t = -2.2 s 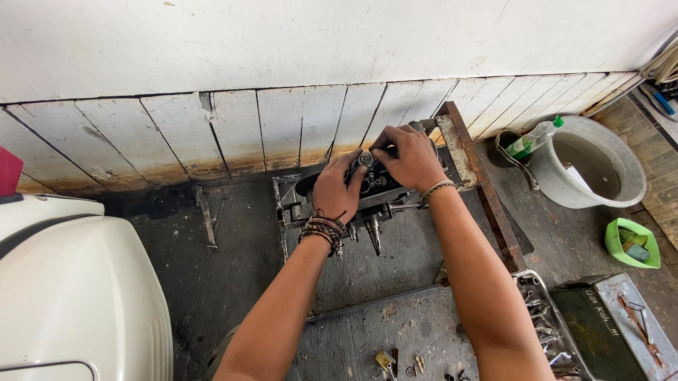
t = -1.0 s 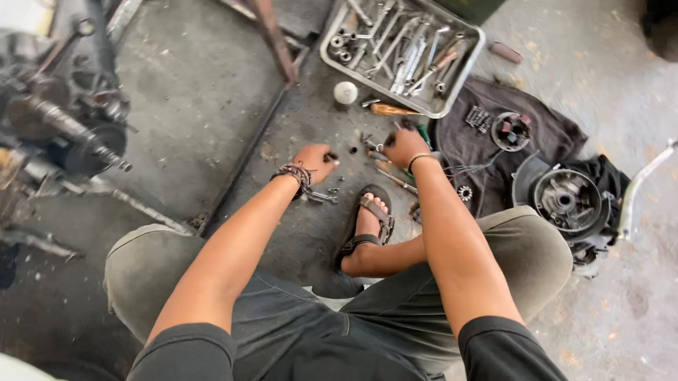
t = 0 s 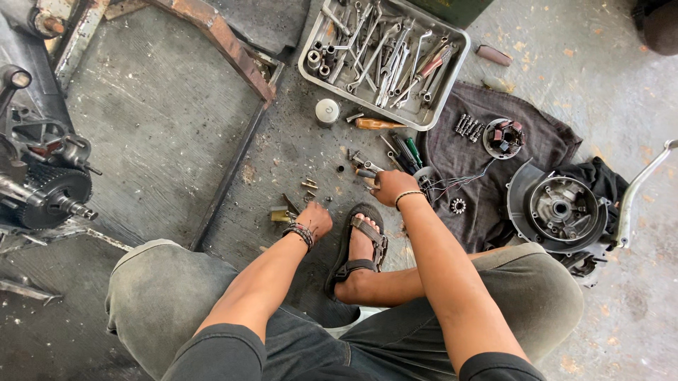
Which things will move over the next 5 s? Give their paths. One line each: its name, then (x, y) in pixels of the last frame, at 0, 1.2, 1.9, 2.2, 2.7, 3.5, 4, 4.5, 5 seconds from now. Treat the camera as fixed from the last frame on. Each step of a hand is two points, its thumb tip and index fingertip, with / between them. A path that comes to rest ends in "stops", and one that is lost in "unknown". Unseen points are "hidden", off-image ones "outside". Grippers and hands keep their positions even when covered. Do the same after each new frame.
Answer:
silver combination wrench: (375, 169) (283, 171) (245, 185) (221, 199) outside outside outside outside outside
left hand: (325, 219)/(321, 221) (268, 171)/(269, 174) (235, 233)/(247, 240) (223, 264)/(246, 247) outside outside outside outside outside
right hand: (372, 190)/(376, 184) (300, 174)/(303, 170) (250, 146)/(257, 142) (215, 164)/(211, 183) outside outside outside outside outside

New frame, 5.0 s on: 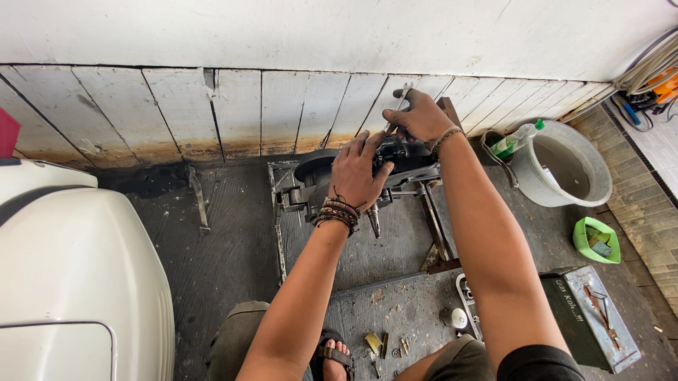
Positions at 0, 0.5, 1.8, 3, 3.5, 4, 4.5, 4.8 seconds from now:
silver combination wrench: (399, 108) (422, 117) (393, 122) (380, 125) (393, 125) (401, 139) (406, 144) (409, 126)
right hand: (386, 113)/(398, 96) (405, 116)/(410, 122) (390, 136)/(389, 128) (384, 134)/(390, 127) (381, 131)/(385, 125) (397, 147)/(398, 132) (404, 147)/(400, 136) (402, 127)/(400, 128)

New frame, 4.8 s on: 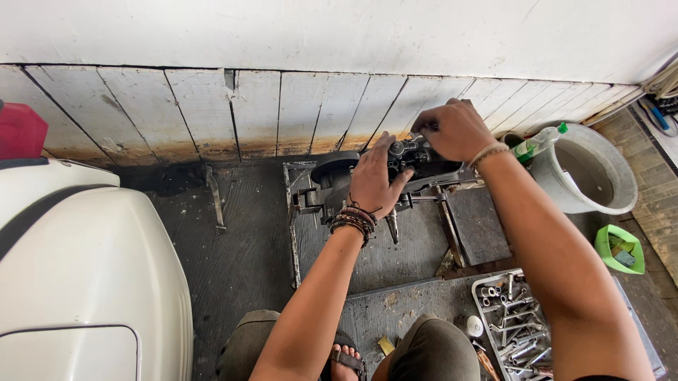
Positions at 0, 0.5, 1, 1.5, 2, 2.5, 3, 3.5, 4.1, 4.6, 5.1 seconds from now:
silver combination wrench: (430, 130) (414, 123) (409, 127) (417, 126) (424, 139) (439, 152) (414, 125) (404, 126) (406, 126) (421, 139) (429, 138)
right hand: (424, 131)/(421, 132) (411, 126)/(406, 126) (408, 132)/(407, 133) (411, 128)/(405, 130) (414, 146)/(405, 137) (423, 141)/(422, 135) (409, 133)/(407, 131) (404, 134)/(403, 133) (404, 134)/(400, 135) (411, 134)/(407, 134) (422, 142)/(417, 136)

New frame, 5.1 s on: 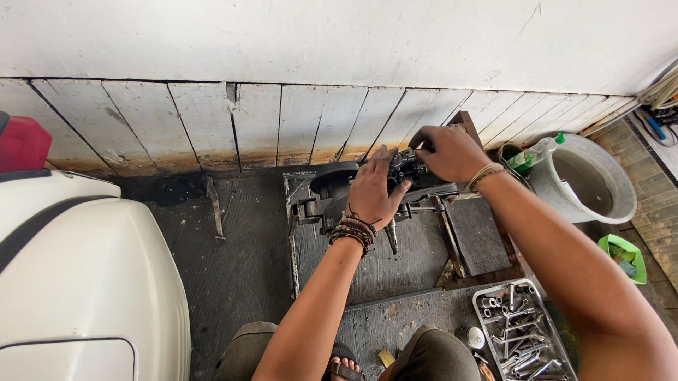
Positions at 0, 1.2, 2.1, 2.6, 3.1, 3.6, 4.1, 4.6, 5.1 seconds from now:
silver combination wrench: (426, 149) (414, 137) (426, 140) (416, 133) (415, 138) (433, 170) (422, 136) (415, 139) (433, 170)
right hand: (419, 154)/(415, 147) (409, 144)/(405, 142) (423, 144)/(422, 143) (412, 140)/(407, 135) (410, 143)/(407, 137) (413, 156)/(409, 150) (416, 142)/(415, 142) (409, 145)/(404, 137) (414, 159)/(412, 150)

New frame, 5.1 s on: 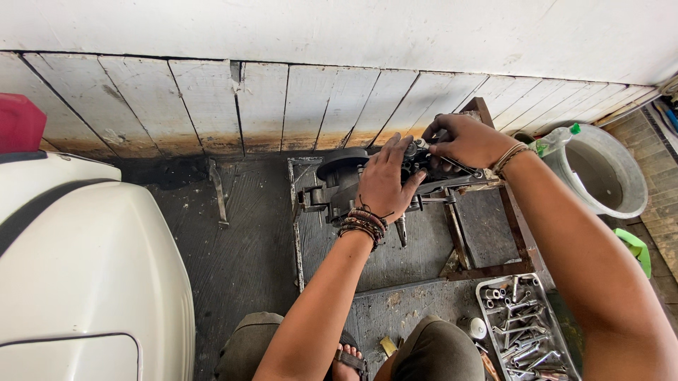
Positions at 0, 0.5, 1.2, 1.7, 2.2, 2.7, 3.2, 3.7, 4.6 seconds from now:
silver combination wrench: (449, 161) (439, 130) (435, 131) (449, 155) (436, 130) (438, 135) (451, 140) (435, 127) (455, 155)
right hand: (431, 149)/(428, 139) (437, 136)/(430, 136) (429, 139)/(424, 135) (436, 148)/(431, 139) (432, 135)/(424, 130) (429, 144)/(424, 140) (442, 146)/(434, 140) (433, 130)/(423, 126) (439, 146)/(430, 142)

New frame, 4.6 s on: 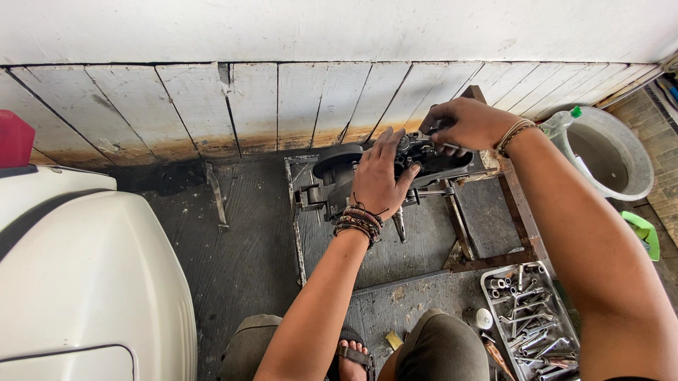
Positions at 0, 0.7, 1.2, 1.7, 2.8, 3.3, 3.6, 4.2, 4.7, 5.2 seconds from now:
silver combination wrench: (449, 146) (421, 121) (448, 154) (434, 123) (439, 129) (433, 126) (435, 146) (435, 136) stops
right hand: (432, 138)/(423, 134) (420, 128)/(413, 123) (430, 143)/(419, 130) (428, 128)/(415, 126) (426, 135)/(415, 128) (424, 133)/(415, 129) (423, 145)/(417, 132) (430, 133)/(421, 128) (426, 136)/(421, 134) (433, 142)/(433, 133)

